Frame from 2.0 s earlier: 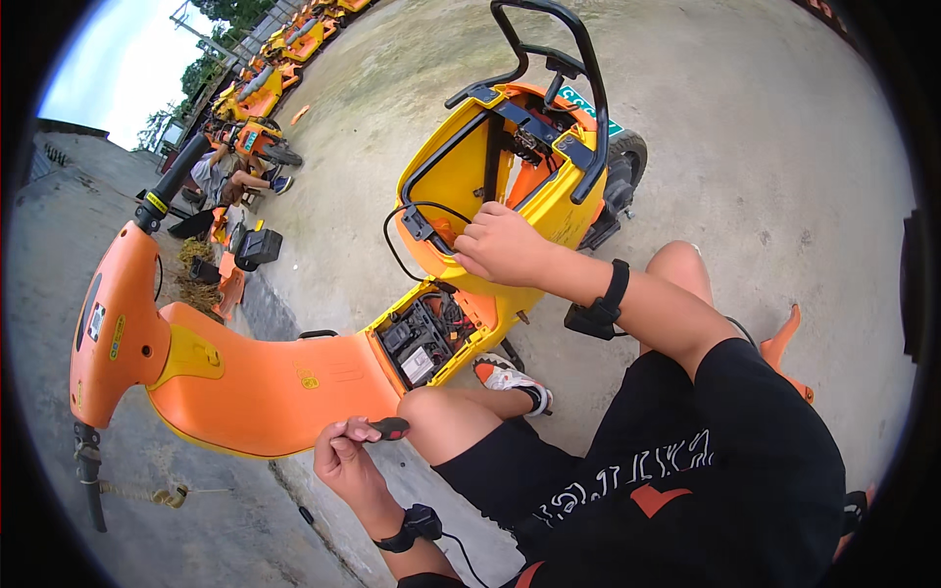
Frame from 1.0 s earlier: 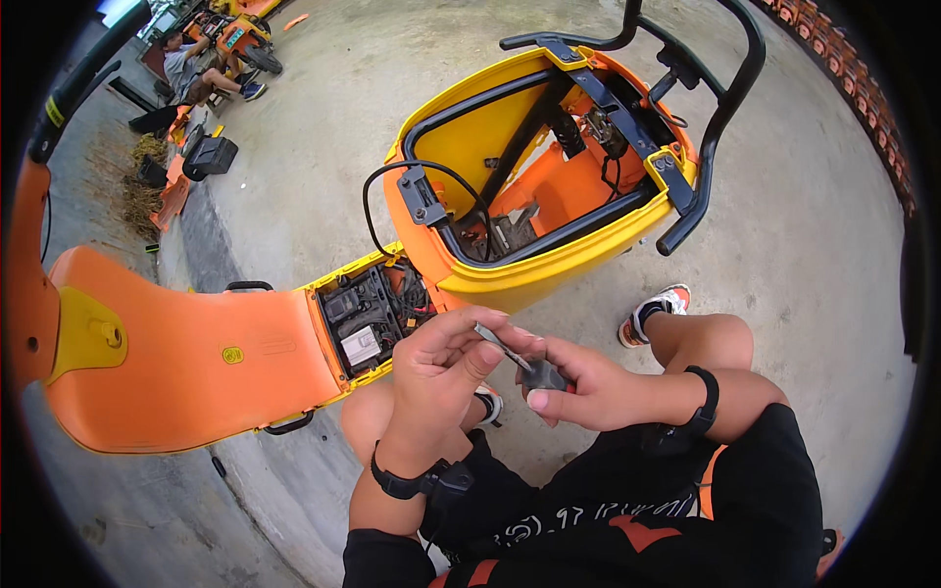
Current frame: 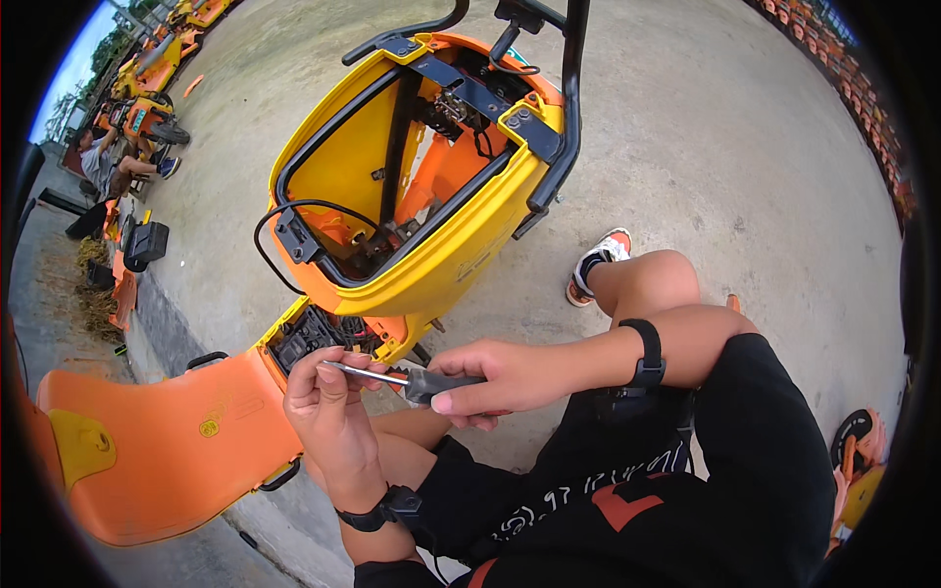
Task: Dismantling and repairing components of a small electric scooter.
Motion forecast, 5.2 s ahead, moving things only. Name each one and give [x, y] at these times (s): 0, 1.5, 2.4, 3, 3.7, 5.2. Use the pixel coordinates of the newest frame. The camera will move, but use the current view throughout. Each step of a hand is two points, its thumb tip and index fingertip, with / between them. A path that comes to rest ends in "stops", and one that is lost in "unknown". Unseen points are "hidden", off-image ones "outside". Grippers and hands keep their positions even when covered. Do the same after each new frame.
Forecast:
screwdriver with black and red handle: [418, 385] [418, 398] [431, 395] [404, 388] [677, 231] hidden
left hand: [324, 369]/[336, 351] [323, 406]/[358, 372] [316, 330]/[369, 383] [344, 344]/[374, 343] [439, 267]/[386, 235] [465, 253]/[417, 245]
right hand: [437, 405]/[439, 410] [445, 425]/[460, 420] [435, 431]/[463, 428] [427, 416]/[440, 399] [673, 238]/[670, 244] [569, 141]/[549, 149]

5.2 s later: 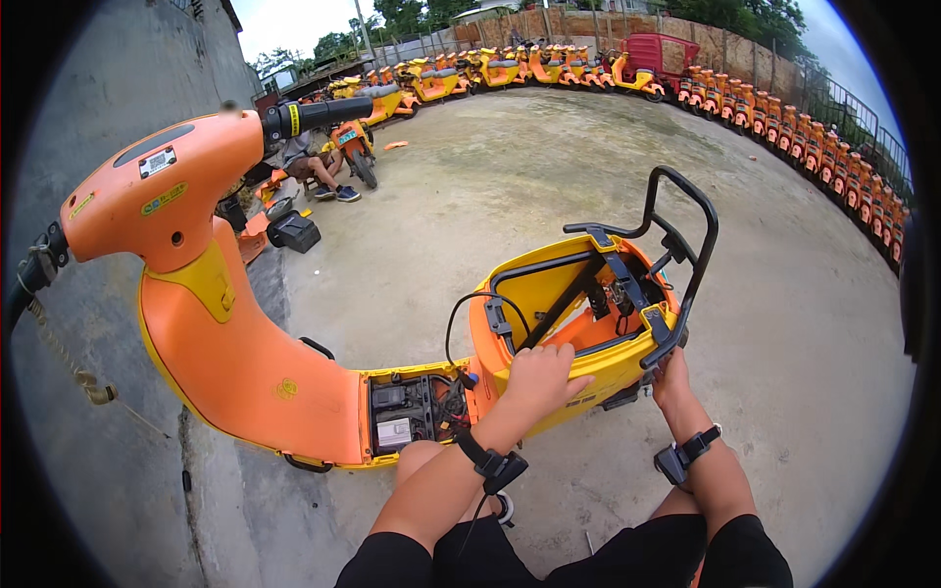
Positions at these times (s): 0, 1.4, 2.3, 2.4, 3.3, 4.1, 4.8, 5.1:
left hand: [584, 377]/[557, 359] [564, 375]/[547, 342] [575, 380]/[555, 350] [579, 382]/[556, 353] [583, 382]/[559, 356] [583, 382]/[562, 352] [580, 379]/[560, 349] [574, 381]/[557, 349]
right hand: [670, 339]/[655, 341] [657, 350]/[633, 351] [649, 368]/[633, 370] [650, 370]/[635, 373] [645, 368]/[635, 371] [649, 365]/[636, 373] [648, 372]/[634, 373] [633, 380]/[619, 379]

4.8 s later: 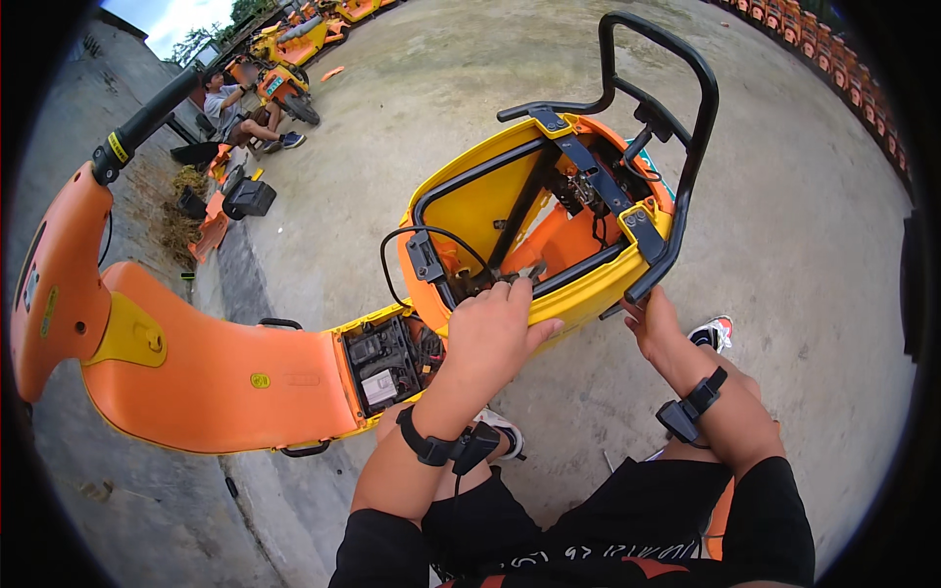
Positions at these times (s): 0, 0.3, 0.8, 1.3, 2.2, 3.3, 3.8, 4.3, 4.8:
left hand: [555, 323]/[523, 287] [548, 327]/[521, 288] [536, 324]/[511, 287] [545, 318]/[514, 284] [555, 320]/[521, 285] [562, 321]/[527, 291] [564, 319]/[526, 295] [565, 320]/[528, 299] [552, 315]/[516, 283]
right hand: [649, 285]/[631, 286] [632, 293]/[615, 293] [622, 290]/[608, 293] [634, 291]/[617, 288] [647, 266]/[616, 289] [650, 251]/[629, 276] [652, 252]/[627, 272] [658, 259]/[635, 285] [652, 257]/[630, 283]

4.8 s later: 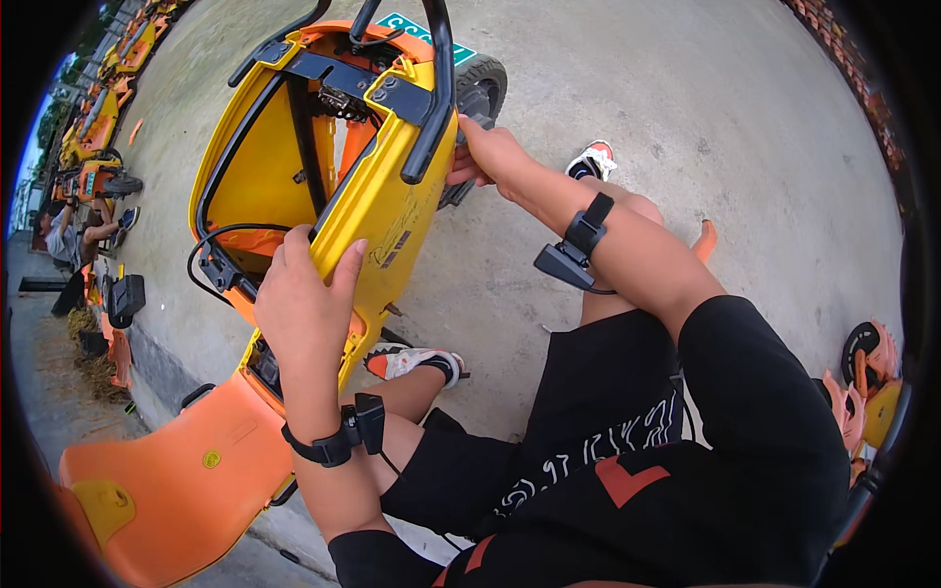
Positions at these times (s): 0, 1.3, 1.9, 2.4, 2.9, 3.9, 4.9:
loose orange plastic fairing piece: [704, 243] [719, 320] [706, 313] stops
left hand: [356, 243]/[305, 234] [315, 224]/[252, 214] [317, 224]/[261, 217] [325, 236]/[270, 237] [338, 231]/[287, 238] [435, 202]/[442, 183] [406, 197]/[418, 170]
right hand: [461, 117]/[451, 155] [746, 375]/[735, 376] [640, 356]/[637, 353] [641, 354]/[639, 352] [669, 333]/[673, 335] [451, 143]/[432, 167] [440, 144]/[432, 149]

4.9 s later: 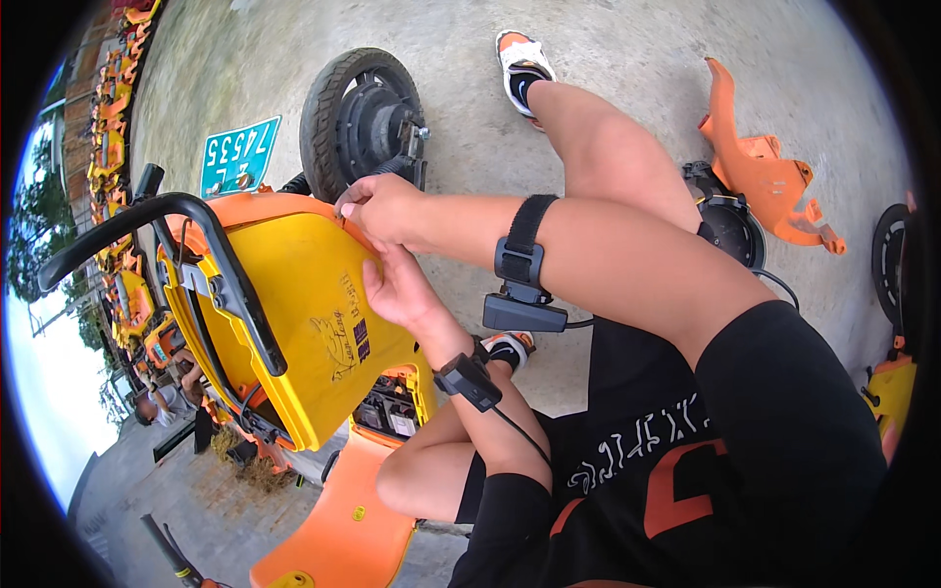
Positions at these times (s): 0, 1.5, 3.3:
small dark screw: [343, 219] [354, 200] hidden
left hand: [357, 265]/[355, 226] [380, 253]/[371, 221] [302, 341]/[288, 350]
right hand: [340, 209]/[339, 216] [350, 205]/[353, 202] [361, 174]/[367, 173]

